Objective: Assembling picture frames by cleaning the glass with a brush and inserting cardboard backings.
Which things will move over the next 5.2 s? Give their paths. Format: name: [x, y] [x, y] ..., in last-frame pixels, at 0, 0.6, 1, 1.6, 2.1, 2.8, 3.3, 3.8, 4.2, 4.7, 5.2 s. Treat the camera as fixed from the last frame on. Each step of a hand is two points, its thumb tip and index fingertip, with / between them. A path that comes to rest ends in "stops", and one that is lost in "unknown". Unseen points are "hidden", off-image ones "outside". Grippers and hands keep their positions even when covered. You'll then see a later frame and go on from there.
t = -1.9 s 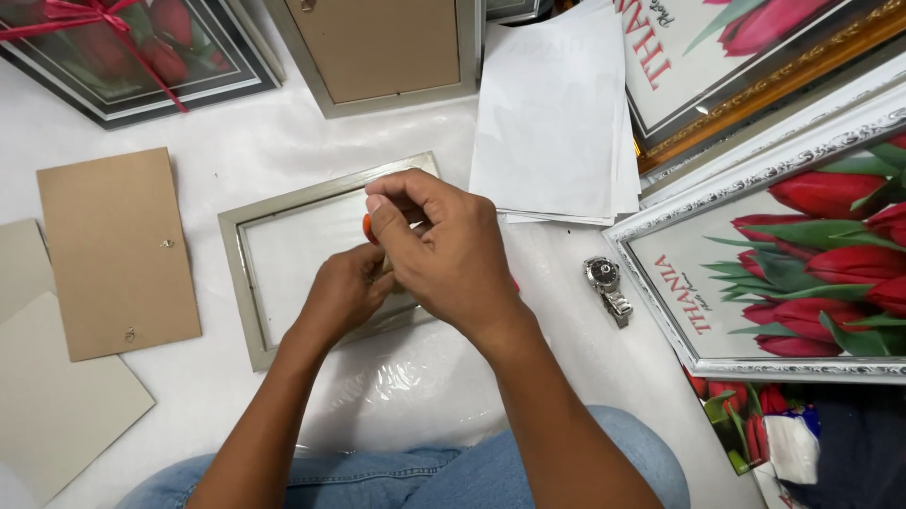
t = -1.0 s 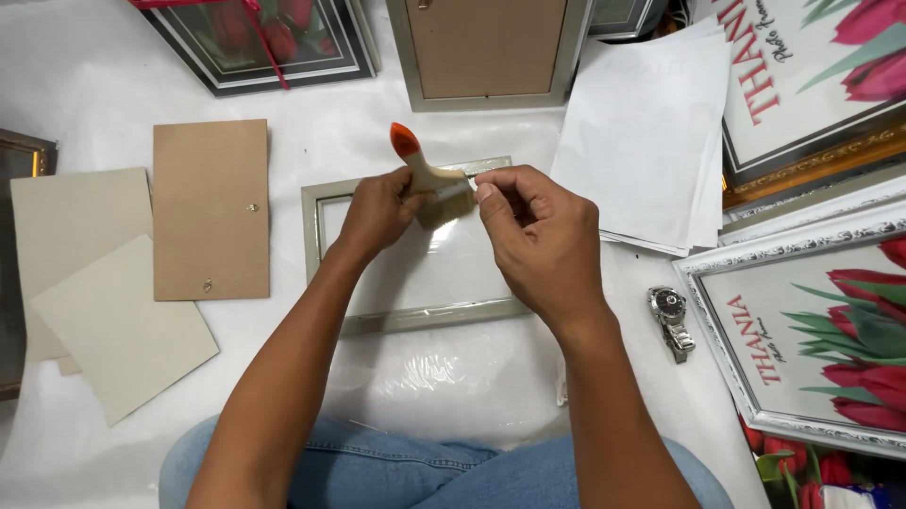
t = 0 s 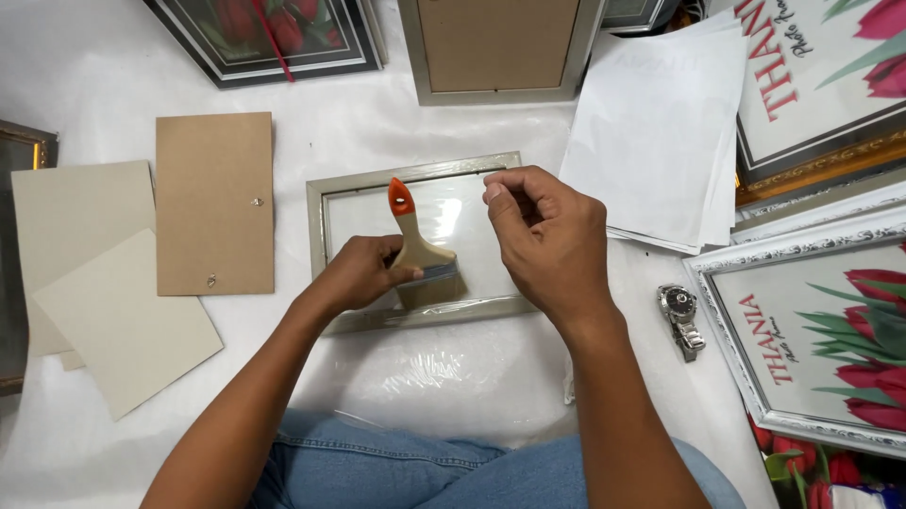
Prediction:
wooden paintbrush with orange tip: [419, 252] [379, 251] [321, 182] [371, 243] [432, 229] [318, 229] [308, 178] [307, 212] [487, 180] [619, 318] [660, 359]
left hand: [413, 278]/[402, 272] [378, 274]/[354, 274] [331, 201]/[311, 210] [365, 270]/[355, 258] [305, 234]/[293, 227] [341, 271]/[339, 264] [328, 273]/[331, 267] [338, 275]/[328, 261] [337, 278]/[325, 264] [345, 283]/[328, 266] [347, 280]/[330, 272]
right hand: [503, 185]/[487, 190] [500, 186]/[484, 194] [497, 190]/[482, 196] [426, 253]/[437, 208] [435, 239]/[447, 229] [323, 224]/[332, 206] [318, 165]/[327, 150] [346, 215]/[326, 206] [499, 183]/[490, 166] [588, 277]/[602, 266] [636, 331]/[662, 316]

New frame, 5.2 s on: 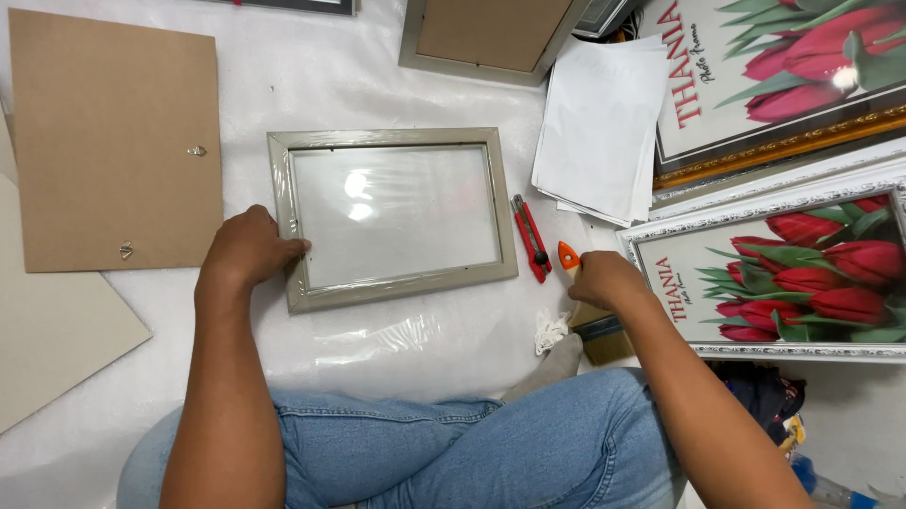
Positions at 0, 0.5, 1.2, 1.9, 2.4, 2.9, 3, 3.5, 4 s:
small crumpled white cloth: [551, 334] [535, 317] [387, 256] [308, 255] [406, 261] [361, 268] [356, 269] [328, 270] hidden
left hand: [306, 253]/[276, 246] [288, 253]/[267, 237] [375, 270]/[375, 267] [305, 272]/[302, 262] [460, 288]/[406, 291] [430, 287]/[366, 277] [486, 295]/[439, 269] [402, 280]/[328, 270] [518, 314]/[481, 263]
right hand: [571, 291]/[585, 278] [553, 310]/[549, 303] [397, 274]/[381, 237] [444, 252]/[434, 239] [483, 236]/[470, 219] [513, 208]/[497, 194] [520, 203]/[504, 190] [525, 201]/[511, 190] [528, 205]/[516, 192]

